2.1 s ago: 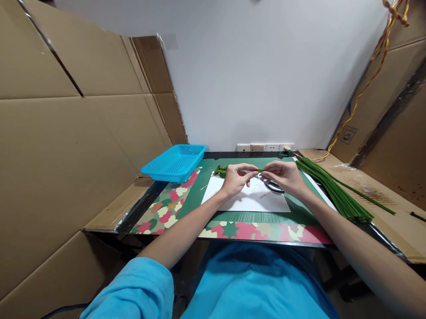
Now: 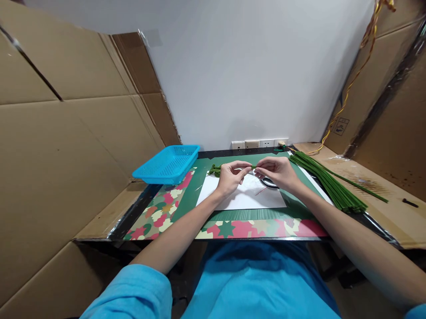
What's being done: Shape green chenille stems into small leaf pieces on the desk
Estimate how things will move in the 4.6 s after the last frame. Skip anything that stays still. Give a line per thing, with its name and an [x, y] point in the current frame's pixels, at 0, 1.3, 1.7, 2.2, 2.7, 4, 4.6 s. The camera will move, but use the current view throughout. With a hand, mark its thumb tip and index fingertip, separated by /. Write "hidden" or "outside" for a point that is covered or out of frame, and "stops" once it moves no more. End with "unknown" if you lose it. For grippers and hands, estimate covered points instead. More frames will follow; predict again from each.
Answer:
left hand: [254, 168]/[252, 167] [254, 167]/[252, 171] [260, 176]/[255, 176] [258, 173]/[252, 175] [258, 175]/[254, 176] [258, 173]/[254, 175] [260, 179]/[256, 179]

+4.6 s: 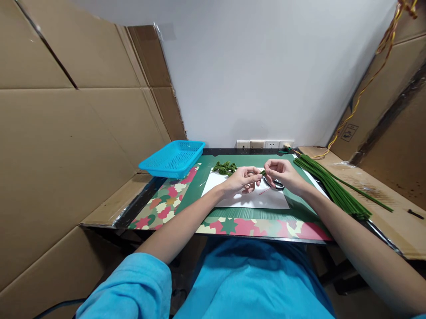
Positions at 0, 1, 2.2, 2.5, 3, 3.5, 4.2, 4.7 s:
short green chenille stem piece: [263, 173] [260, 174] [260, 172] [260, 172] [258, 163] [258, 167] stops
left hand: [265, 178]/[261, 178] [265, 178]/[258, 179] [264, 178]/[262, 180] [264, 178]/[261, 179] [260, 167]/[254, 166] [261, 170]/[256, 170] [259, 167]/[258, 174] [259, 168]/[257, 175]
right hand: [264, 171]/[268, 174] [261, 170]/[266, 173] [261, 173]/[264, 179] [261, 172]/[263, 179] [262, 166]/[260, 169] [265, 169]/[261, 170] [260, 174]/[256, 171] [261, 175]/[257, 172]

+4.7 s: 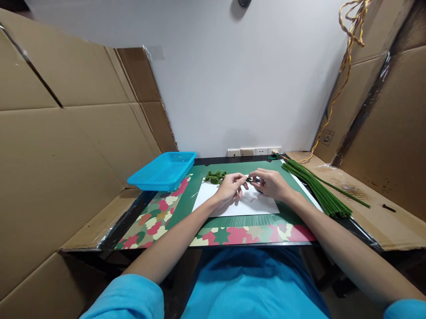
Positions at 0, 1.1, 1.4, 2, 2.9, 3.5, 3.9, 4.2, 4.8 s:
left hand: [250, 176]/[248, 183] [252, 179]/[249, 184] [253, 180]/[251, 183] [252, 181]/[251, 185] [253, 182]/[251, 185] [252, 183]/[250, 187] [253, 182]/[250, 189] [252, 181]/[249, 190] [252, 185]/[247, 191]

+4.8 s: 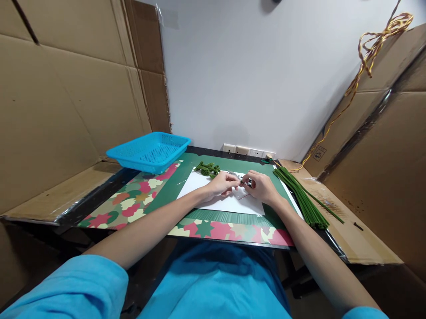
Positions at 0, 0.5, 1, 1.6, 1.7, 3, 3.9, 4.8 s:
left hand: [244, 184]/[237, 189] [244, 177]/[238, 182] [242, 171]/[239, 178] [244, 175]/[240, 182] [245, 176]/[239, 182] [243, 178]/[240, 181] [243, 175]/[240, 176] [243, 176]/[240, 177]

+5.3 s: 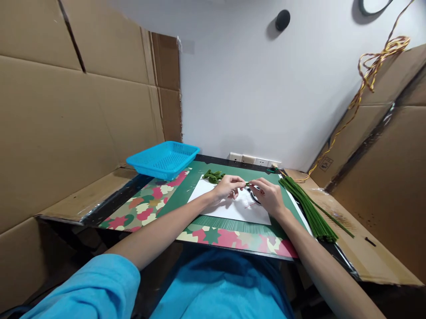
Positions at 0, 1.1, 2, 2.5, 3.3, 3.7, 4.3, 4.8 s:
left hand: [249, 183]/[245, 187] [253, 187]/[247, 189] [247, 186]/[248, 187] [245, 185]/[247, 186] [252, 188]/[246, 189] [249, 192]/[247, 195] [254, 189]/[247, 192] [253, 188]/[248, 190]
right hand: [251, 184]/[249, 184] [251, 188]/[249, 189] [249, 185]/[250, 191] [251, 182]/[250, 187] [252, 186]/[250, 192] [249, 183]/[254, 196] [249, 186]/[253, 195] [252, 188]/[251, 193]

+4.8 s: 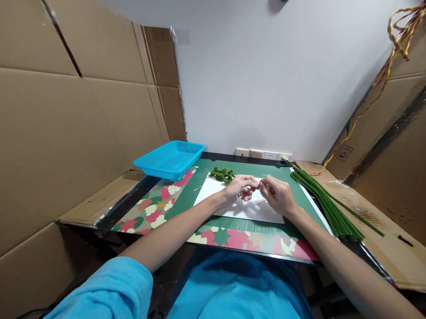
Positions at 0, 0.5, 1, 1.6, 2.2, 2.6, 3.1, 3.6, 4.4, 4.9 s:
left hand: [261, 186]/[256, 188] [261, 186]/[255, 189] [262, 187]/[255, 187] [258, 193]/[258, 199] [260, 181]/[256, 187] stops
right hand: [260, 185]/[260, 191] [260, 186]/[263, 192] [258, 180]/[262, 192] [259, 183]/[267, 192] [258, 178]/[263, 190] [259, 178]/[259, 184] [258, 185]/[258, 187] [258, 186]/[257, 190] [258, 184]/[262, 192] [266, 178]/[268, 184]

